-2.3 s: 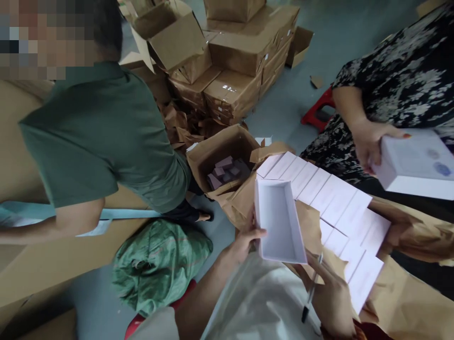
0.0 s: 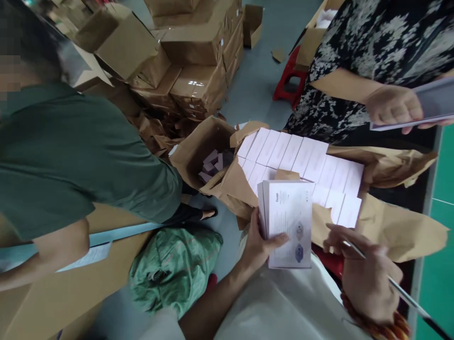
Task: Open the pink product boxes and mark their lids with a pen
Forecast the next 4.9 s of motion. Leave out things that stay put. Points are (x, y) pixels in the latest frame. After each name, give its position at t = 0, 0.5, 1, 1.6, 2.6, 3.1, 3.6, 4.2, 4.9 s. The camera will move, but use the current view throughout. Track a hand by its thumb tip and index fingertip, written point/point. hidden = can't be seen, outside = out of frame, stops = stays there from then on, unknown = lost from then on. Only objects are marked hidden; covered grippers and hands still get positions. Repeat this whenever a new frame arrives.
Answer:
pen with black tip: (387, 279) (398, 306) (453, 317) outside outside hidden hidden (341, 265) (295, 235)
pink two-piece product box: (287, 224) (299, 228) (322, 223) (339, 223) (439, 249) outside (404, 237) (280, 205) (201, 178)
left hand: (289, 237)/(267, 208) (301, 244)/(274, 213) (323, 245)/(285, 204) (339, 244)/(297, 205) (414, 274)/(363, 207) (311, 200)/(311, 192) (293, 199)/(298, 182) (252, 206)/(267, 201) (193, 177)/(198, 174)
right hand: (370, 240)/(332, 232) (324, 241)/(337, 261) (355, 238)/(370, 270) (370, 239)/(386, 270) outside unknown

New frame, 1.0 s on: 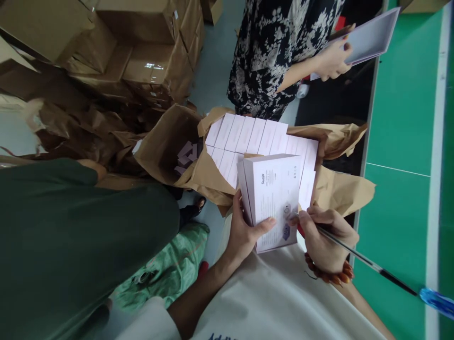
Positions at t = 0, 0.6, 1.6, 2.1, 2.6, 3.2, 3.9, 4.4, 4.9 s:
pen with black tip: (358, 256) (374, 255) (425, 229) hidden hidden (291, 233) (260, 215) (274, 216) (264, 212)
pink two-piece product box: (272, 201) (284, 199) (354, 206) (380, 202) (330, 201) (241, 190) (172, 174) (169, 149) hidden
left hand: (276, 220)/(248, 188) (288, 217)/(258, 187) (339, 229)/(309, 181) (266, 181)/(270, 174) (248, 183)/(257, 166) (217, 195)/(234, 188) (164, 174)/(169, 171) (166, 157)/(168, 161) (243, 182)/(227, 159)
right hand: (299, 209)/(310, 233) (310, 207)/(322, 230) (367, 198)/(400, 161) unknown

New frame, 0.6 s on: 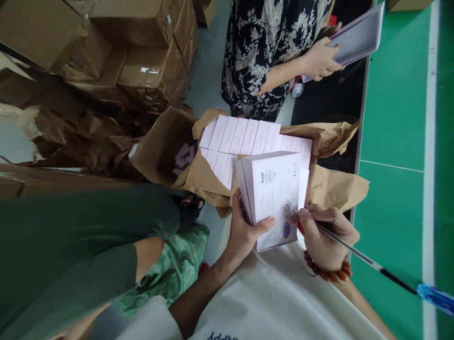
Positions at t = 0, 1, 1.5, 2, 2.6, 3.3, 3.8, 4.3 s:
pen with black tip: (358, 254) (408, 227) hidden hidden (281, 233) (253, 216) (267, 217) (257, 213)
pink two-piece product box: (271, 200) (340, 205) (364, 201) (315, 202) (232, 192) (169, 177) (165, 152) hidden
left hand: (277, 218)/(250, 189) (326, 228)/(300, 181) (256, 183)/(262, 175) (237, 185)/(248, 167) (209, 198)/(227, 190) (160, 178)/(166, 174) (162, 160)/(165, 164) (238, 183)/(222, 161)
right hand: (299, 207)/(311, 230) (352, 197)/(385, 159) unknown

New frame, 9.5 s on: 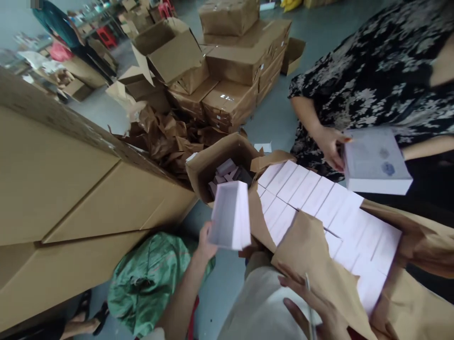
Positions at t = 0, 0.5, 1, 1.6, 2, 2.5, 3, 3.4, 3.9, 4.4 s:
pen with black tip: (310, 307) hidden hidden outside outside outside outside outside outside outside
pink two-piece product box: (376, 161) (376, 161) (376, 161) (268, 208) (313, 291) (296, 285) stops

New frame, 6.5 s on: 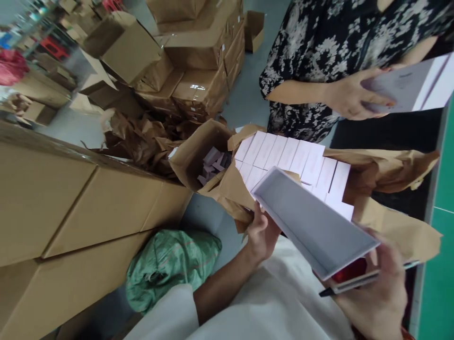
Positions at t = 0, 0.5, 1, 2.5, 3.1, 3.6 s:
pen with black tip: hidden (296, 252) (305, 253) (343, 277) (400, 265) (384, 272)
pink two-piece product box: (312, 223) (225, 182) (194, 168) hidden hidden hidden
pink two-piece product box: hidden hidden hidden (313, 160) (371, 236) (354, 234)

